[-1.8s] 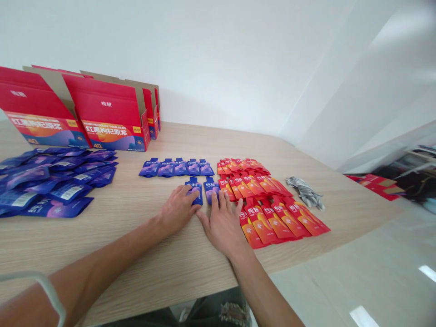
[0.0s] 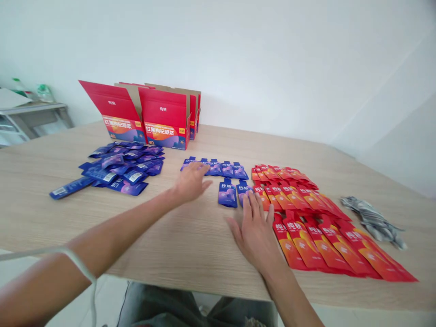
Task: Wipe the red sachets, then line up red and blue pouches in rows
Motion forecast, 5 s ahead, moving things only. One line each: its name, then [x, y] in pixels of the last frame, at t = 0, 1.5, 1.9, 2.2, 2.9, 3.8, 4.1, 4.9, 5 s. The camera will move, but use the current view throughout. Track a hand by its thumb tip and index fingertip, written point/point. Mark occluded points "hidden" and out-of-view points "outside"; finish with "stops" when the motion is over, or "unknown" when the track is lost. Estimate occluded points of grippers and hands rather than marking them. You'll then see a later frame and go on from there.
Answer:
blue pouch: [135, 176] [193, 187] [191, 180] [202, 187] [211, 188] [213, 189] stops
blue pouch: [128, 187] [128, 187] [128, 187] [128, 187] [128, 187] [128, 187] [128, 187] [177, 199] [177, 194]
left hand: [208, 180]/[208, 169] [182, 184]/[177, 187] [182, 185]/[184, 187] [199, 203]/[205, 203] [213, 202]/[218, 200] [218, 204]/[222, 193] [178, 191]/[180, 182] [180, 212]/[186, 205] [184, 207]/[190, 200]
right hand: [230, 216]/[242, 195] [232, 218]/[236, 196] [233, 218]/[235, 198] [232, 218]/[234, 199] [221, 218]/[227, 199] [225, 217]/[238, 200] stops

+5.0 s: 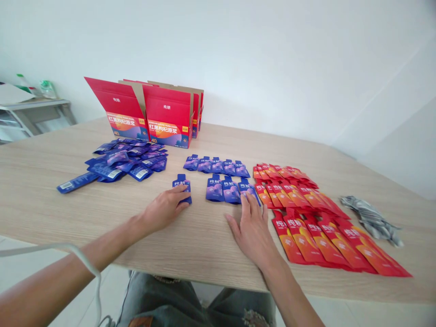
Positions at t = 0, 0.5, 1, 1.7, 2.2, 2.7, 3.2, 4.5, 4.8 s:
blue pouch: [181, 190] [197, 186] stops
blue pouch: hidden hidden hidden hidden [139, 165] [177, 188] [182, 183] stops
blue pouch: hidden hidden hidden hidden [87, 173] [79, 180] stops
left hand: [187, 203]/[193, 197] [199, 199]/[205, 192] [202, 197]/[207, 188] [143, 171]/[148, 171] [138, 169]/[141, 164] [168, 198]/[177, 187] [180, 193]/[186, 187] [137, 167]/[148, 161] [150, 187]/[168, 184]
right hand: [229, 214]/[240, 196] [229, 214]/[238, 195] [230, 214]/[239, 196] [231, 215]/[240, 196] [232, 215]/[240, 197] [232, 214]/[240, 197] [232, 215]/[240, 197] [232, 214]/[238, 196] [228, 216]/[228, 199]

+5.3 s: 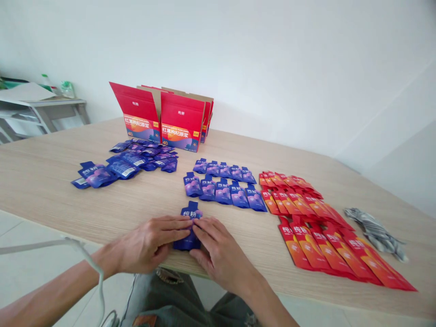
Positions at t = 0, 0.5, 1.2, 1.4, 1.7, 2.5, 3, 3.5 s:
blue pouch: [189, 227] [187, 227] [187, 226] [187, 226] [188, 225] [205, 196] [251, 160] [246, 169]
left hand: [169, 241]/[196, 233] [191, 197]/[198, 189] [189, 193]/[197, 184] [183, 191]/[188, 185] [184, 213]/[187, 197] [205, 190]/[197, 177] [211, 204]/[215, 196] [213, 210]/[221, 212]
right hand: [190, 252]/[188, 228] [189, 251]/[190, 226] [185, 253]/[190, 217] [177, 256]/[193, 204] [174, 257]/[189, 202] [200, 219]/[207, 172] [248, 174]/[255, 148] [244, 181]/[248, 160]

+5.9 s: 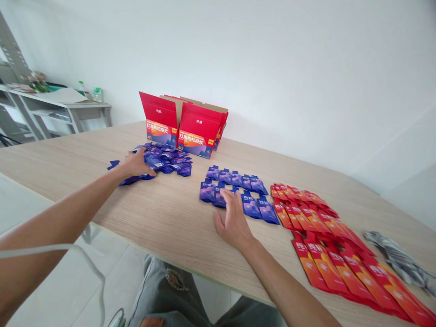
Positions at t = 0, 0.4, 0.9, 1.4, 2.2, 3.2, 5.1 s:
blue pouch: hidden hidden [146, 157] [211, 182] [263, 174] [247, 179] [247, 178]
left hand: [158, 174]/[146, 152] [155, 175]/[152, 166] [149, 164]/[149, 153] [213, 183]/[208, 172] [248, 216]/[245, 199] [245, 236]/[263, 218] [157, 164]/[151, 162]
right hand: [219, 211]/[219, 191] [220, 211]/[219, 191] [220, 211]/[219, 190] [210, 195]/[224, 172] [258, 188]/[269, 159] [245, 189]/[247, 168] [230, 210]/[230, 189]

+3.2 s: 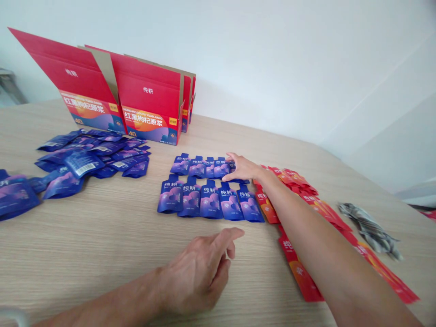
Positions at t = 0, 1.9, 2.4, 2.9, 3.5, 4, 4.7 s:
blue pouch: hidden [58, 176] [123, 181] [197, 202] [216, 165] [206, 166] [204, 169]
left hand: [221, 263]/[245, 237] [74, 171]/[53, 171] [133, 183]/[128, 171] [197, 206]/[195, 194] [212, 236]/[215, 216] [215, 245]/[230, 244] [216, 247]/[230, 252]
right hand: [222, 181]/[223, 153] [199, 225]/[195, 199] [178, 223]/[184, 180] [190, 226]/[202, 170] [215, 182]/[222, 147] [207, 179]/[208, 151] [204, 178]/[208, 151]

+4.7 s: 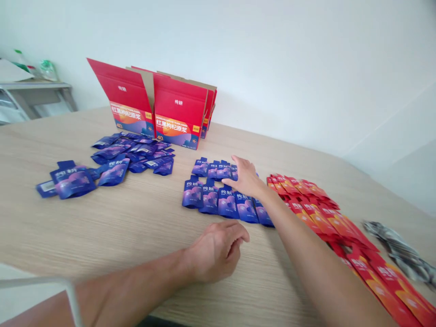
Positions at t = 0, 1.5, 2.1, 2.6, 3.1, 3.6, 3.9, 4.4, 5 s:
blue pouch: [114, 172] [124, 161] [176, 175] [197, 180] [199, 174] [208, 161] [208, 161] [207, 163] [204, 165]
left hand: [234, 241]/[247, 247] [129, 169]/[119, 166] [179, 164]/[179, 166] [206, 179]/[193, 171] [202, 172]/[196, 170] [192, 166]/[187, 163] [193, 175]/[184, 166] [191, 171]/[195, 174] [198, 175]/[201, 178]
right hand: [221, 180]/[227, 156] [220, 216]/[218, 192] [205, 207]/[209, 178] [192, 208]/[203, 157] [194, 197]/[203, 148] [213, 156]/[225, 133] [211, 158]/[214, 148] [201, 156]/[206, 152] [204, 163]/[204, 154]

